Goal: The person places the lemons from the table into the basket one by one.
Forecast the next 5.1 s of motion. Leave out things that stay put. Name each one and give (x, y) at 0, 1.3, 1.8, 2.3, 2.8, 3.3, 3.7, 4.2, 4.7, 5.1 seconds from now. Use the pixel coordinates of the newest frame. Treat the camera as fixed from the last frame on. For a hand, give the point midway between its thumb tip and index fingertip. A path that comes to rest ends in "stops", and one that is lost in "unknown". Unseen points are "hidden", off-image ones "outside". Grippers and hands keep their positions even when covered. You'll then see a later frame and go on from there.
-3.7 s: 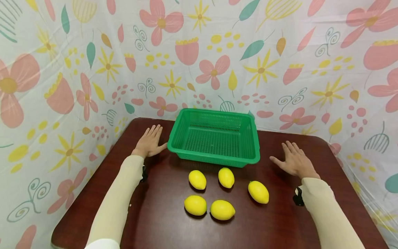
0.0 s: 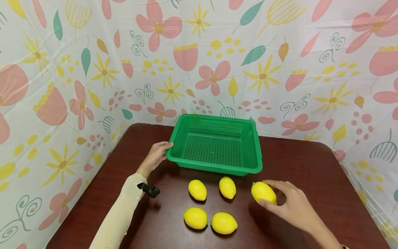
yellow lemon: (264, 194) (235, 129) (229, 133) (227, 137) (228, 139) stops
right hand: (267, 192) (238, 128) (234, 131) (232, 135) (233, 138) (233, 133) (241, 129) (243, 168) (232, 208) (228, 220)

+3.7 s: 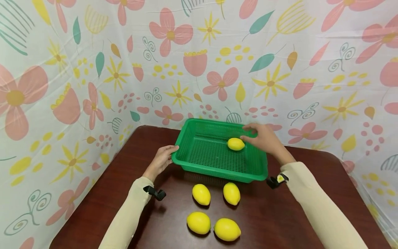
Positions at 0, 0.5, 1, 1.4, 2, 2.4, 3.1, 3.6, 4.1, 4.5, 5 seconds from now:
yellow lemon: (227, 230) (227, 230) (227, 230) (227, 230) (228, 229) (232, 223) (237, 165) (226, 136) (223, 132) (219, 135) (217, 139)
right hand: (248, 135) (249, 174) (237, 214) (233, 226) (231, 229) (235, 224) (241, 165) (231, 137) (228, 132) (225, 135) (223, 139)

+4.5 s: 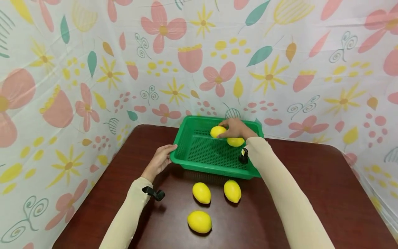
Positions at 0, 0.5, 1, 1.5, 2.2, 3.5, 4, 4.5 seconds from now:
yellow lemon: (218, 132) (216, 136) (214, 139) stops
right hand: (224, 133) (222, 136) (220, 139) (223, 133) (239, 174) (237, 190) stops

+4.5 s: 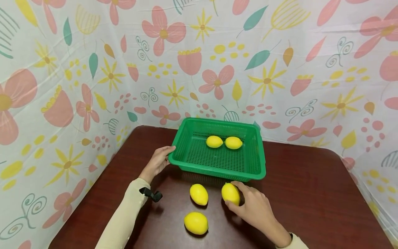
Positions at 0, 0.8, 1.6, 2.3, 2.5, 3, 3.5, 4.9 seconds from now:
yellow lemon: (231, 194) (226, 179) (227, 147) (223, 144) (222, 146) (222, 151) (225, 152) (225, 152)
right hand: (234, 192) (229, 179) (230, 146) (227, 143) (226, 145) (227, 151) (228, 151) (222, 170)

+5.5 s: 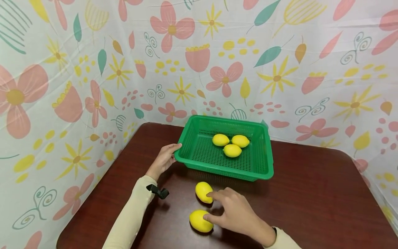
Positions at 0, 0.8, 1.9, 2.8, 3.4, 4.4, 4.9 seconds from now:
yellow lemon: (201, 221) (202, 220) (207, 208) (217, 158) (214, 142) (206, 137) (203, 139)
right hand: (212, 207) (204, 222) (210, 209) (221, 158) (218, 141) (211, 136) (208, 139)

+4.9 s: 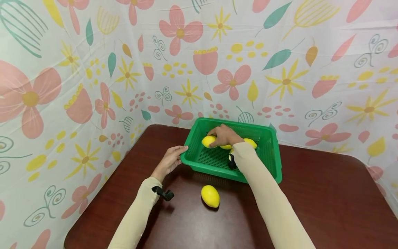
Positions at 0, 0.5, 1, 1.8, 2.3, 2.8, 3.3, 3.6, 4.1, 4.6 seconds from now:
right hand: (214, 141) (214, 144) (215, 137) (222, 158) (223, 182) (219, 192) (214, 193) stops

